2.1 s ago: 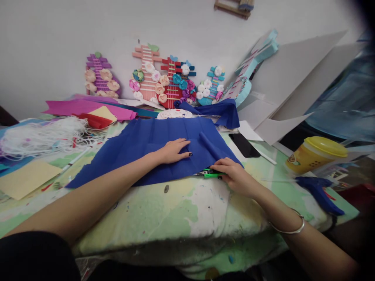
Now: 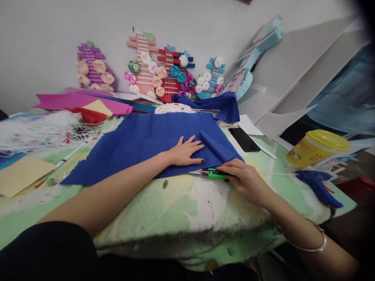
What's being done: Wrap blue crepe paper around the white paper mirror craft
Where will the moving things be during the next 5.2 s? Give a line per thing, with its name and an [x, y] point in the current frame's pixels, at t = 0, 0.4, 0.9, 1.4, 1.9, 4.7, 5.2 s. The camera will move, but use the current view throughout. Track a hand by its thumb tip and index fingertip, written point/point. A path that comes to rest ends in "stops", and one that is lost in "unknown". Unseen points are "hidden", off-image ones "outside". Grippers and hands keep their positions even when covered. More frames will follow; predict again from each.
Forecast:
blue crepe paper sheet: hidden hidden hidden [161, 142] [156, 142] hidden [150, 146]
green utility knife: [216, 174] [211, 174] [213, 174] [213, 175] [229, 181] [225, 177] [218, 175]
right hand: [230, 175]/[214, 169] [222, 174]/[206, 169] [225, 175]/[210, 170] [227, 176]/[212, 171] [232, 162]/[225, 155] [242, 181]/[234, 177] [238, 178]/[227, 172]

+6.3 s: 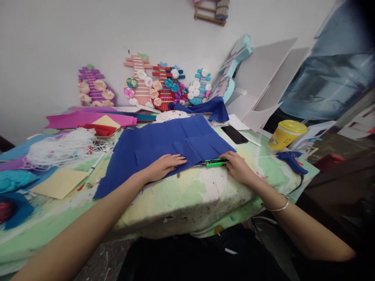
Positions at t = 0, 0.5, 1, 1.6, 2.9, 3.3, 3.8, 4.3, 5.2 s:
left hand: [176, 166]/[187, 162] [176, 165]/[187, 161] [175, 162]/[183, 155] [182, 156]/[184, 146] [183, 164]/[195, 161] [186, 167]/[195, 161] [185, 167]/[195, 161] [185, 166]/[195, 161] [188, 174]/[195, 161]

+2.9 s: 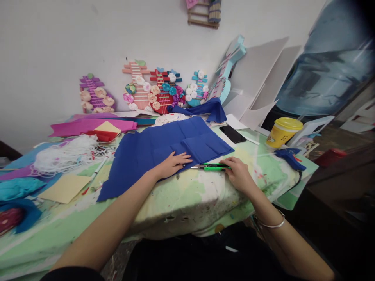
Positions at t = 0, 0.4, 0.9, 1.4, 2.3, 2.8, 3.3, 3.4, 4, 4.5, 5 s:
green utility knife: [213, 167] [213, 166] [216, 167] [213, 165] [213, 163] [208, 164] [211, 164] [209, 164] [210, 165] [205, 165] [205, 165]
left hand: [182, 165]/[194, 161] [185, 168]/[194, 162] [184, 168]/[193, 162] [184, 167]/[194, 162] [187, 175]/[194, 162] [187, 175]/[193, 162] [187, 165]/[193, 162] [186, 163]/[193, 162] unknown
right hand: [226, 167]/[218, 164] [226, 167]/[219, 163] [229, 167]/[222, 163] [225, 165]/[218, 161] [224, 162]/[216, 160] [220, 162]/[212, 160] [222, 164]/[215, 161] [220, 163]/[213, 160] [222, 164]/[214, 161] [215, 164]/[208, 161] [214, 164]/[207, 161]

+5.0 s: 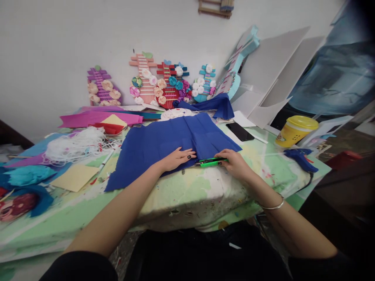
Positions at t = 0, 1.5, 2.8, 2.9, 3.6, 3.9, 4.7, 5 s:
green utility knife: [210, 162] [208, 163] [203, 162] [202, 164] [199, 163] [202, 165] [203, 166] [199, 167]
left hand: [192, 157]/[198, 158] [192, 157]/[198, 158] [172, 175]/[178, 160] [172, 176]/[178, 161] [171, 168]/[179, 163] [169, 167]/[179, 163] unknown
right hand: [221, 162]/[213, 158] [218, 162]/[210, 159] [214, 162]/[206, 158] [213, 162]/[205, 159] [210, 163]/[202, 159] [214, 163]/[206, 160] [216, 166]/[207, 163] [210, 166]/[203, 163]

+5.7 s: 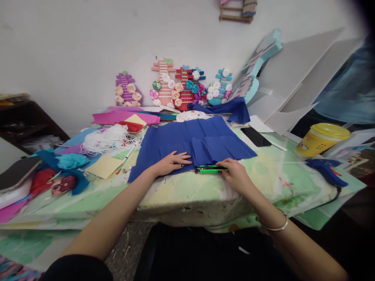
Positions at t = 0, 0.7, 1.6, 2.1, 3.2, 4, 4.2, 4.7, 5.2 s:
blue crepe paper sheet: [190, 144] [190, 144] [189, 144] [190, 143] [187, 146] [213, 140] stops
green utility knife: [210, 169] [210, 169] [211, 170] [211, 170] [227, 128] [252, 114] [251, 133] [275, 176] [279, 174]
left hand: [183, 166]/[193, 163] [183, 166]/[193, 163] [183, 166]/[193, 164] [183, 166]/[193, 163] [189, 173]/[195, 163] [207, 160]/[210, 152] [206, 153]/[205, 142] [214, 146]/[207, 137] [218, 146]/[212, 141]
right hand: [222, 169]/[215, 166] [222, 169]/[214, 165] [223, 170]/[215, 167] [224, 170]/[216, 166] [235, 142]/[237, 137] [255, 124]/[260, 124] [254, 141]/[259, 146] [281, 180]/[291, 184] [286, 180]/[300, 185]

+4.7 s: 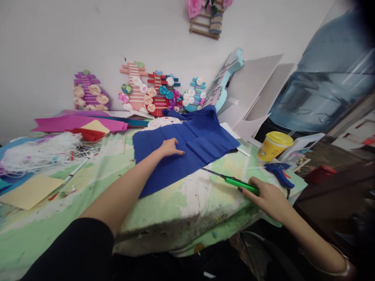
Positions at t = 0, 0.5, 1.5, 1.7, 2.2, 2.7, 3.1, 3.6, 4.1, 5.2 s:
green utility knife: [237, 183] [241, 181] [227, 177] [217, 171] [211, 169] [211, 170] [212, 170] [209, 170] [211, 170] [206, 171]
left hand: [184, 154]/[178, 145] [186, 154]/[182, 150] [183, 145]/[185, 142] [184, 145]/[185, 143] [183, 154]/[184, 139] [177, 169]/[189, 167] [178, 169]/[189, 167] [178, 169]/[189, 167] [177, 167]/[187, 164] [176, 167]/[185, 163]
right hand: [241, 188]/[250, 191] [246, 187]/[258, 191] [233, 182]/[240, 182] [222, 175]/[227, 173] [216, 171]/[216, 166] [218, 171]/[215, 167] [219, 171]/[216, 167] [216, 172]/[214, 168] [217, 171]/[215, 167] [213, 173]/[211, 169]

